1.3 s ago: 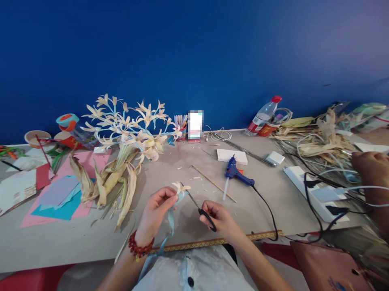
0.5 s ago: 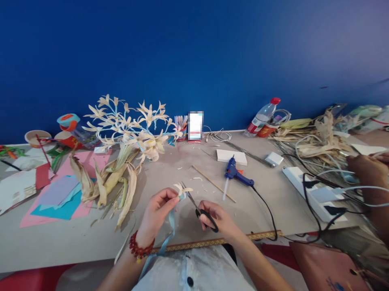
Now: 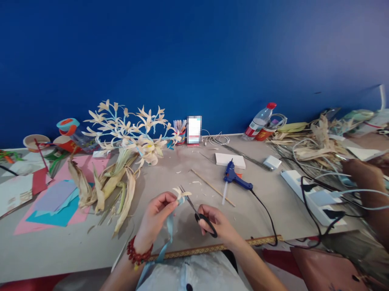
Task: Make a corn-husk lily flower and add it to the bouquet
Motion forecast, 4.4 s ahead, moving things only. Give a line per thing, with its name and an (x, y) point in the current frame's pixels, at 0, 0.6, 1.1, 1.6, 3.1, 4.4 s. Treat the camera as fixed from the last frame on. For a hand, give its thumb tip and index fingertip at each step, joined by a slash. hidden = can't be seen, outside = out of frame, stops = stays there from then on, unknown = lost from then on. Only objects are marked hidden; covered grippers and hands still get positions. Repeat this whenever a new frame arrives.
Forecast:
small corn-husk lily flower: (181, 194) (181, 194) (181, 195) (183, 196) (176, 188) (189, 198)
light blue ribbon: (170, 228) (170, 228) (170, 229) (170, 232) (169, 226) (175, 235)
left hand: (178, 202)/(175, 206) (178, 201)/(175, 206) (178, 202)/(176, 207) (179, 203)/(176, 208) (176, 198)/(172, 200) (187, 206)/(185, 207)
right hand: (199, 220)/(204, 222) (196, 221)/(206, 221) (199, 219)/(204, 223) (198, 218)/(204, 221) (192, 205)/(190, 194) (195, 196)/(196, 196)

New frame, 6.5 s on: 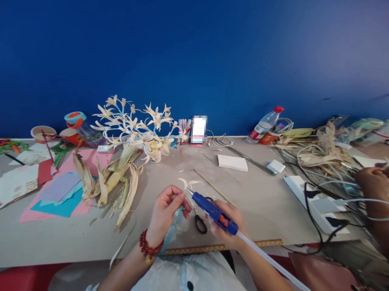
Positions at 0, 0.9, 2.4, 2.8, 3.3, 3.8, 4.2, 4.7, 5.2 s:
small corn-husk lily flower: (188, 185) (189, 186) (186, 186) (182, 183) (171, 184) (181, 181) (174, 181) (183, 184) (185, 185)
light blue ribbon: (171, 230) (172, 231) (178, 233) (179, 232) (169, 234) (174, 226) (181, 223) (188, 229) (187, 229)
blue hot glue gun: (214, 213) (214, 214) (219, 210) (224, 209) (235, 174) (237, 177) stops
left hand: (185, 193)/(183, 198) (186, 194)/(183, 198) (185, 195)/(183, 200) (181, 194)/(180, 196) (172, 195)/(169, 197) (182, 192)/(178, 194) (174, 191)/(173, 194) (183, 194)/(180, 196) (184, 193)/(183, 197)
right hand: (209, 220)/(211, 218) (211, 219)/(216, 220) (215, 215)/(212, 215) (220, 213)/(216, 211) (239, 181)/(241, 175) (188, 209)/(184, 200) (194, 196)/(199, 201) (196, 196)/(190, 205) (192, 201)/(190, 201)

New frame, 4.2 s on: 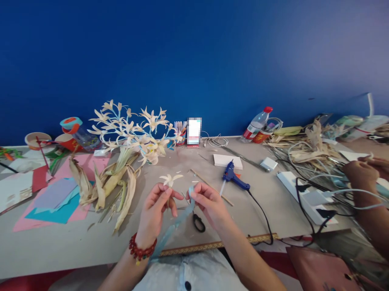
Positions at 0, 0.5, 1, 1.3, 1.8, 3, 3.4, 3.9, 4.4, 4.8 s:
small corn-husk lily flower: (170, 180) (180, 183) (181, 184) (182, 184) (183, 186) (182, 180) (182, 182) stops
light blue ribbon: (178, 221) (185, 226) (184, 225) (176, 224) (178, 223) (180, 225) (175, 222) stops
left hand: (171, 190)/(170, 193) (179, 193)/(177, 194) (181, 192)/(180, 195) (181, 191)/(179, 194) (180, 192)/(180, 196) (181, 189)/(179, 192) (180, 192)/(178, 193) (180, 193)/(177, 194) (180, 193)/(178, 196) (181, 195)/(180, 197)
right hand: (191, 194)/(195, 198) (191, 194)/(187, 202) (188, 198)/(187, 199) (186, 197)/(191, 200) (192, 192)/(195, 196) (189, 196)/(192, 197) (183, 193)/(185, 195) (183, 191)/(186, 193) stops

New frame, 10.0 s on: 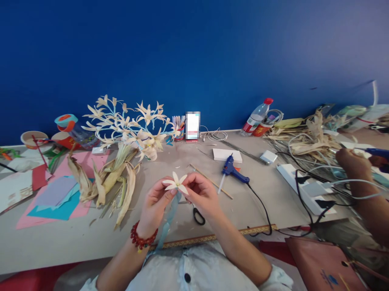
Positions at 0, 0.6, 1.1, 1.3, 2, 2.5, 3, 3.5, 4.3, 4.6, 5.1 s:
small corn-husk lily flower: (177, 184) (176, 182) (178, 181) (180, 180) (181, 180) (180, 181) (168, 177) (167, 178) (169, 180) stops
left hand: (175, 189)/(175, 185) (176, 189)/(175, 187) (177, 189)/(176, 187) (177, 188)/(177, 186) (176, 188)/(177, 187) (176, 188)/(175, 190) (168, 185)/(164, 185) (169, 187)/(164, 187) (173, 188)/(168, 188) stops
right hand: (181, 188)/(184, 188) (181, 188)/(185, 187) (180, 189)/(180, 184) (180, 188)/(181, 184) (180, 188)/(182, 183) (177, 189)/(183, 185) (171, 192)/(176, 189) (174, 189)/(174, 186) (176, 194)/(178, 187) (178, 188)/(181, 189) (178, 187)/(178, 187)

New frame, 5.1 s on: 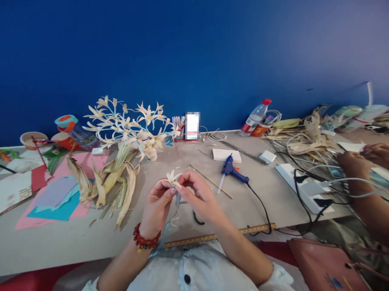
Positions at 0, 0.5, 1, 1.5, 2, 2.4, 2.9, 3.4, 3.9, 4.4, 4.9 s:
small corn-husk lily flower: (173, 179) (171, 179) (167, 181) (171, 181) (171, 182) (170, 183) (169, 184) (168, 185) stops
light blue ribbon: (170, 221) (170, 221) (172, 220) (172, 221) (176, 219) (181, 220) (183, 221) stops
right hand: (178, 186)/(179, 187) (179, 186)/(178, 188) (177, 191)/(178, 189) (179, 188)/(180, 190) (175, 193)/(180, 191) (175, 191)/(176, 191) (175, 192)/(175, 192) (175, 191)/(175, 194) stops

